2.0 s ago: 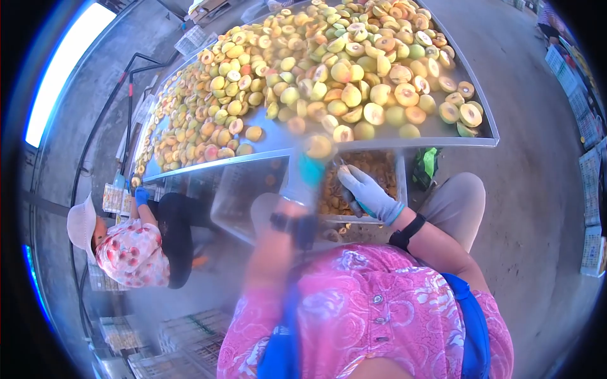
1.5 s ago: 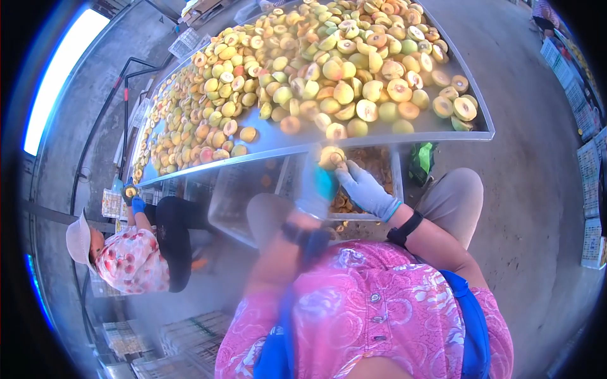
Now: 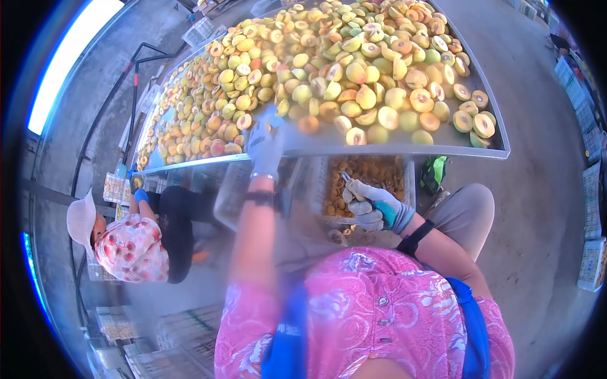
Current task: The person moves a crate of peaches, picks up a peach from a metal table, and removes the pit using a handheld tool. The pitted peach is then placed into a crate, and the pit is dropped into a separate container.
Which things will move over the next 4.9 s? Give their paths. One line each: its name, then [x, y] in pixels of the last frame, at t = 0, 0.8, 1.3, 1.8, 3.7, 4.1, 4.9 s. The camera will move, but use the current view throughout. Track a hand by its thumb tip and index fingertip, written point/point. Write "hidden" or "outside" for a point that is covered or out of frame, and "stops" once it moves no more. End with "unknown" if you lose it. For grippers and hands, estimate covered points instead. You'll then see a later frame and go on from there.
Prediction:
metal pitting tool: [348, 181] [353, 181] [343, 180] [352, 168] hidden hidden [377, 186]
orange peach half: [308, 124] [308, 124] [309, 123] [319, 141] hidden hidden hidden
left hand: [282, 127]/[272, 120] [268, 141]/[264, 142] [312, 127]/[303, 116] [310, 135]/[317, 130] [272, 151]/[269, 137] [347, 128]/[346, 107] [400, 135]/[408, 128]
right hand: [359, 183]/[352, 199] [361, 184]/[354, 200] [352, 182]/[344, 198] [354, 176]/[350, 184] [364, 191]/[357, 206] [390, 187]/[379, 206] [379, 189]/[370, 204]

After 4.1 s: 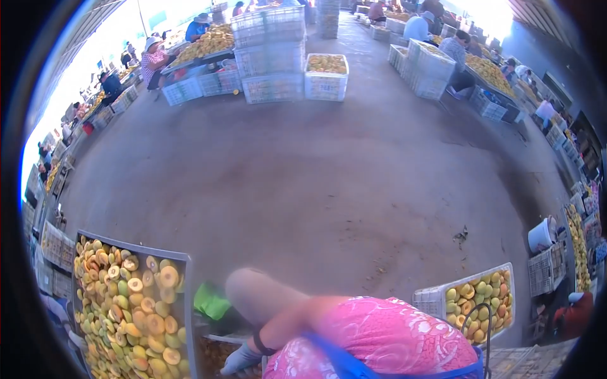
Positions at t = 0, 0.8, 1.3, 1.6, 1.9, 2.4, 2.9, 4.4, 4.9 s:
pale yellow peach half: hidden hidden [199, 375] outside outside outside hidden hidden hidden
left hand: outside/[168, 375] [178, 366]/[174, 354] outside outside outside outside unknown
right hand: [222, 372]/[242, 378] outside outside outside outside outside outside outside outside

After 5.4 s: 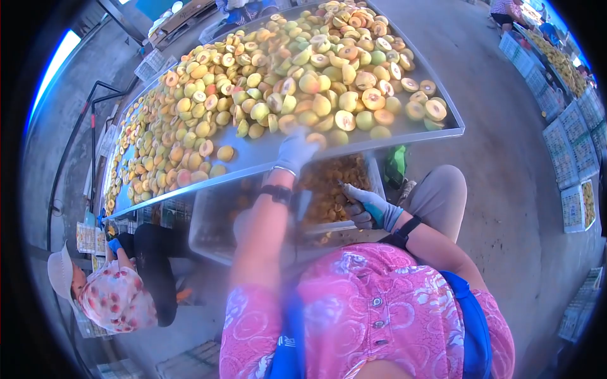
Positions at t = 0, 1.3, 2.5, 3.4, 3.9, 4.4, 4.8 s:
metal pitting tool: [343, 188] [331, 182] [342, 191] [347, 193] [350, 186] [371, 171] [357, 174]
red-centred peach half: [314, 141] [323, 174] hidden hidden hidden hidden hidden
greenish yellow peach half: [338, 138] [338, 138] hidden [326, 125] [342, 134] [351, 158] [347, 169]
left hand: [320, 144]/[308, 133] [306, 161]/[322, 160] [240, 157]/[243, 160] [336, 138]/[325, 123] [325, 128]/[325, 125] [338, 157]/[349, 152] [344, 165]/[350, 154]
right hand: [349, 183]/[344, 199] [330, 183]/[327, 193] [337, 190]/[338, 210] [344, 193]/[345, 211] [348, 187]/[347, 206] [367, 179]/[360, 191] [358, 180]/[353, 187]

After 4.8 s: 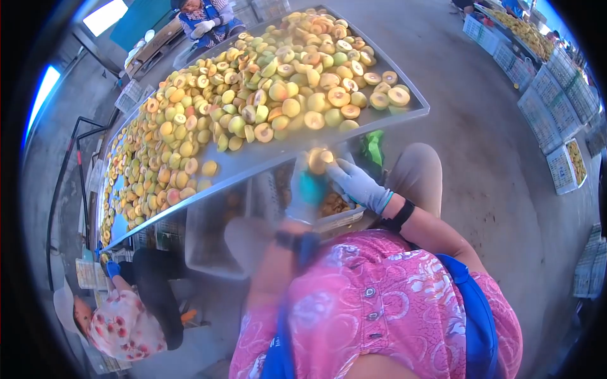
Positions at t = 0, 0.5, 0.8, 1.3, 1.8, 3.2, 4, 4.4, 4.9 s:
metal pitting tool: [328, 162] [313, 173] [305, 179] [306, 189] [292, 194] [316, 184] [323, 171] [327, 164] [323, 173]
greenish yellow peach half: [319, 159] [305, 167] [302, 171] [303, 179] [288, 185] hidden hidden hidden hidden
orange-fleshed peach half: [264, 133] [264, 133] [264, 133] [264, 133] [264, 133] [270, 134] [316, 159] [313, 163] [315, 165]
left hand: [315, 157]/[320, 147] [302, 162]/[306, 155] [282, 161]/[300, 160] [285, 159]/[307, 172] [267, 169]/[294, 174] [277, 139]/[258, 130] [296, 154]/[309, 144] [298, 156]/[311, 147] [305, 160]/[313, 156]
right hand: [329, 167]/[328, 176] [313, 175]/[311, 183] [306, 180]/[305, 195] [304, 188]/[309, 203] [301, 192]/[305, 208] [318, 181]/[314, 202] [329, 167]/[326, 176] [326, 167]/[324, 173] [317, 177]/[315, 166]

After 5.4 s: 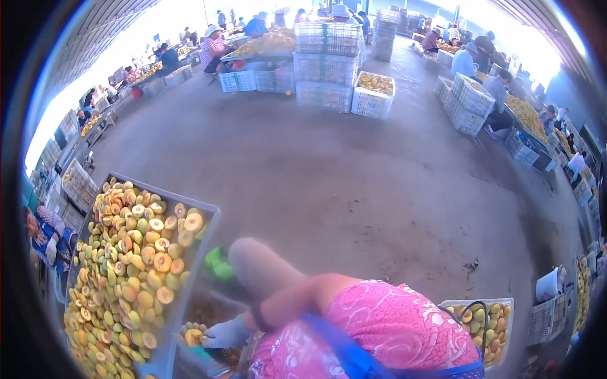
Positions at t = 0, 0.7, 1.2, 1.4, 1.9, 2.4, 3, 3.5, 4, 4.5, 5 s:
metal pitting tool: [205, 336] [206, 337] [206, 337] [207, 337] [207, 343] [219, 335] [205, 334] [191, 331] [192, 336] [200, 342] [191, 344]
orange-fleshed peach half: [193, 336] [199, 339] [195, 344] [182, 358] hidden hidden hidden hidden hidden hidden hidden
round pale peach half: [149, 340] [149, 340] [149, 340] [149, 340] [149, 340] [147, 339] [156, 341] [172, 341] [182, 340] [192, 343] [181, 341]
left hand: [183, 326]/[186, 320] [181, 330]/[186, 324] [178, 337]/[185, 331] [168, 361]/[174, 357] outside [150, 337]/[131, 339] [158, 341]/[155, 334] [163, 351]/[165, 335] [174, 346]/[177, 330] [170, 344]/[185, 334] [173, 351]/[179, 337]
right hand: [202, 344]/[209, 346] [207, 349]/[223, 355] [212, 352]/[225, 355] [209, 337]/[223, 344] [206, 341]/[221, 348] [216, 339]/[231, 342] [249, 341]/[247, 339] [199, 341]/[199, 335] [198, 343]/[198, 334] [206, 347]/[204, 338] [202, 353]/[201, 347]

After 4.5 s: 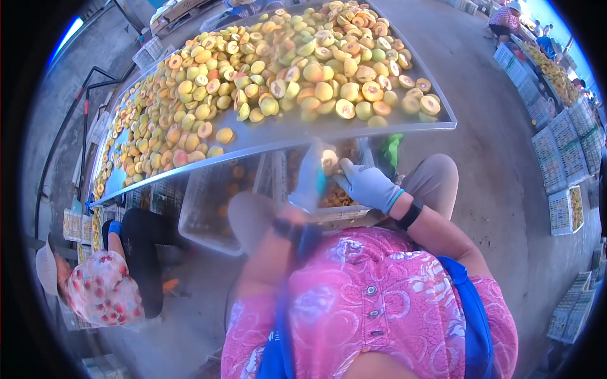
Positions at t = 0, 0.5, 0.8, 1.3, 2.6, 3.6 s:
round pale peach half: [329, 161] [326, 150] [325, 161] [323, 177] [365, 167] [366, 165]
left hand: [315, 139]/[333, 149] [310, 146]/[329, 145] [300, 144]/[326, 149] [318, 165]/[330, 170] [371, 151]/[371, 162] [366, 144]/[371, 163]
right hand: [339, 178]/[346, 172] [332, 178]/[335, 172] [328, 176]/[323, 187] [328, 190]/[321, 202] [332, 172]/[332, 189] [330, 174]/[330, 190]

